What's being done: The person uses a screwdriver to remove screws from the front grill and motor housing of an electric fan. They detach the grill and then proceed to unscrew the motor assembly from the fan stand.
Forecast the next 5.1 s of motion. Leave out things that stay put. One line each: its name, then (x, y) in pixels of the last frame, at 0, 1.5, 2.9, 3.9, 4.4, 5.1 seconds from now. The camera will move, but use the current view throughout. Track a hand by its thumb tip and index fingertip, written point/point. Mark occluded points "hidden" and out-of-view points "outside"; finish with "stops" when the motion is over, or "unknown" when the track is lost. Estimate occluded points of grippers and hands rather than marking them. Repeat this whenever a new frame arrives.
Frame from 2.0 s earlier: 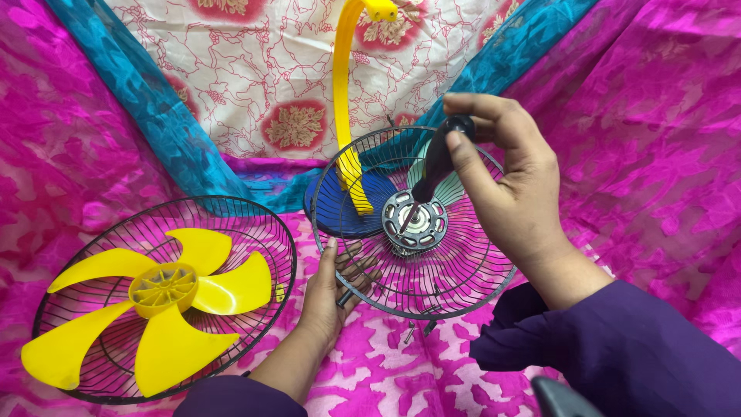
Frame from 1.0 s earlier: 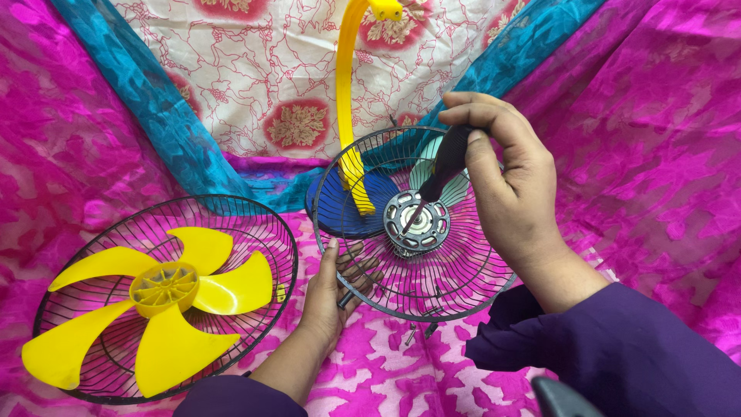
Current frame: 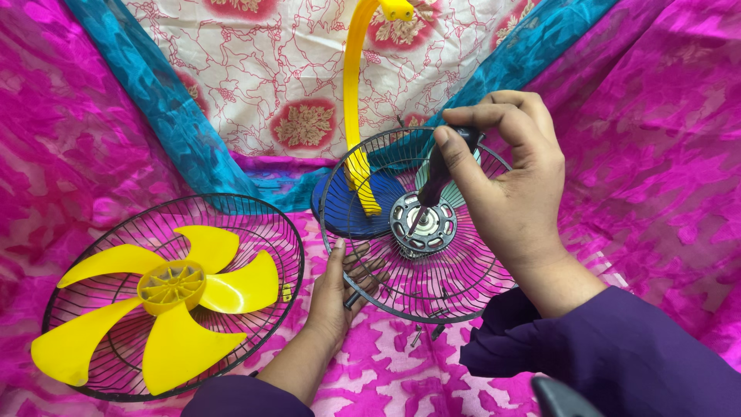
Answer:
black-handled screwdriver: (440, 177) (441, 174) (448, 170) (465, 179) (475, 176) (465, 173)
right hand: (442, 129)/(454, 109) (459, 148)/(463, 109) (470, 130)/(471, 102) (483, 149)/(485, 119) (488, 138)/(486, 109) (471, 139)/(479, 110)

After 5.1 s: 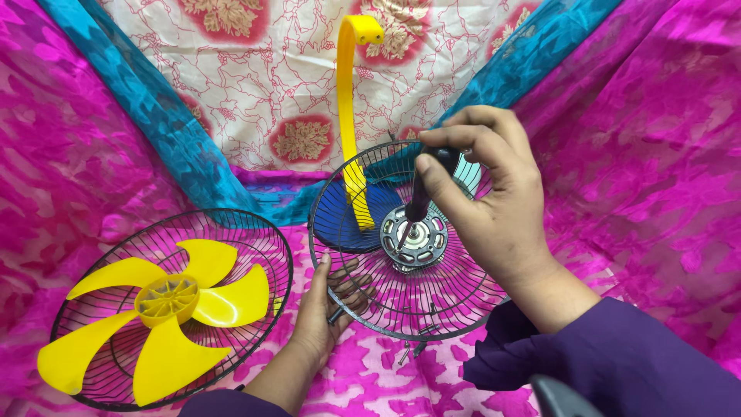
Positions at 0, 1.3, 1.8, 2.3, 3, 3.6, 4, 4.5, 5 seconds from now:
black-handled screwdriver: (421, 197) (508, 220) (508, 228) (505, 229) (507, 230) (514, 215) (518, 214) (542, 215) (561, 196)
black wire fan grill with motor: (413, 236) (428, 244) (423, 246) (423, 245) (423, 245) (423, 245) (423, 246) (428, 246) (414, 239)
left hand: (323, 256)/(355, 265) (381, 270)/(318, 212) (411, 270)/(404, 228) (346, 246)/(351, 232) (332, 304)/(326, 296) (318, 248)/(305, 216) (408, 241)/(397, 205) (431, 242)/(428, 235) (416, 229)/(421, 220)
right hand: (427, 164)/(432, 135) (527, 215)/(585, 184) (531, 224)/(585, 201) (527, 224)/(582, 201) (531, 225)/(586, 206) (537, 209)/(601, 185) (541, 209)/(610, 183) (571, 211)/(649, 186) (588, 190)/(679, 165)

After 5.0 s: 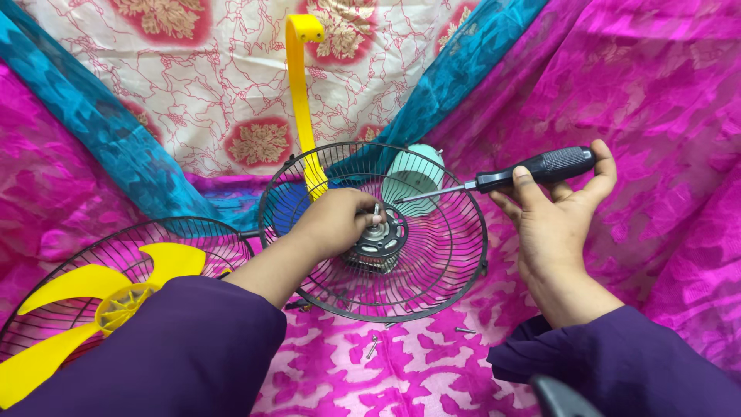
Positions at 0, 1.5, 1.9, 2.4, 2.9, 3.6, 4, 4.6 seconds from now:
black-handled screwdriver: (500, 180) (443, 199) (439, 197) (437, 193) (421, 191) (415, 192) (390, 187) (403, 188)
black wire fan grill with motor: (374, 232) (363, 247) stops
left hand: (375, 222)/(379, 213) (379, 254)/(372, 231) (377, 253)/(373, 235) (378, 251)/(374, 231) (380, 256)/(373, 238) stops
right hand: (521, 172)/(593, 144) (446, 200)/(494, 139) (442, 195)/(486, 134) (444, 163)/(474, 129) (420, 164)/(442, 125) (412, 173)/(449, 129) (392, 174)/(395, 125) (412, 148)/(420, 117)

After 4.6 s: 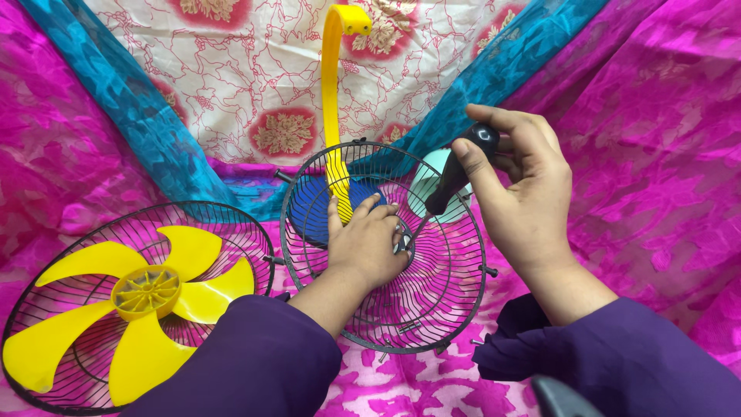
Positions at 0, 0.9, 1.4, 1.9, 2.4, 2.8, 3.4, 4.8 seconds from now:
black-handled screwdriver: (447, 188) (462, 197) (454, 186) (448, 190) (448, 190) (440, 185) stops
right hand: (463, 146)/(474, 115) (497, 154)/(485, 133) (491, 134)/(481, 104) (489, 138)/(468, 122) (472, 139)/(463, 122) (465, 145)/(455, 115) (457, 138)/(462, 118) (451, 154)/(465, 128)

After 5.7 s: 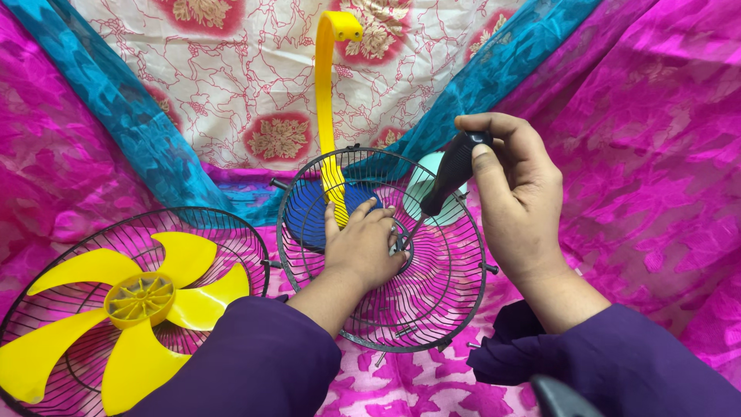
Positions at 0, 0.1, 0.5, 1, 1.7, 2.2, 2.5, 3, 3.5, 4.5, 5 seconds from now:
right hand: (479, 150)/(469, 126) (466, 144)/(471, 123) (468, 152)/(460, 128) (463, 152)/(459, 125) (453, 145)/(461, 126) (450, 148)/(456, 131) (472, 151)/(458, 126) (470, 150)/(457, 126) (462, 148)/(457, 123) (471, 146)/(469, 120) (472, 147)/(473, 120)

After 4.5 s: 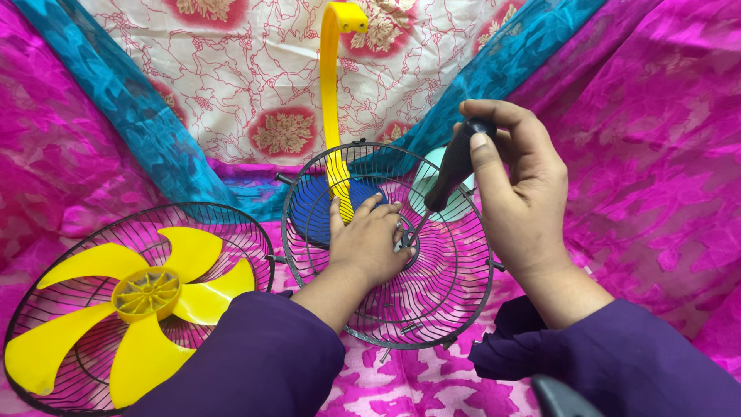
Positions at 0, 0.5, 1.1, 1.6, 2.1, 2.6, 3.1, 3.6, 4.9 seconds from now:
black-handled screwdriver: (446, 184) (446, 182) (445, 180) (449, 179) (442, 180) (445, 188) (443, 187) (430, 187) (431, 183)
right hand: (477, 142)/(475, 115) (478, 143)/(479, 115) (480, 132)/(465, 103) (483, 131)/(481, 105) (467, 137)/(471, 106) (470, 133)/(468, 121) (468, 124)/(465, 110) (448, 133)/(449, 116) (436, 138)/(442, 107)

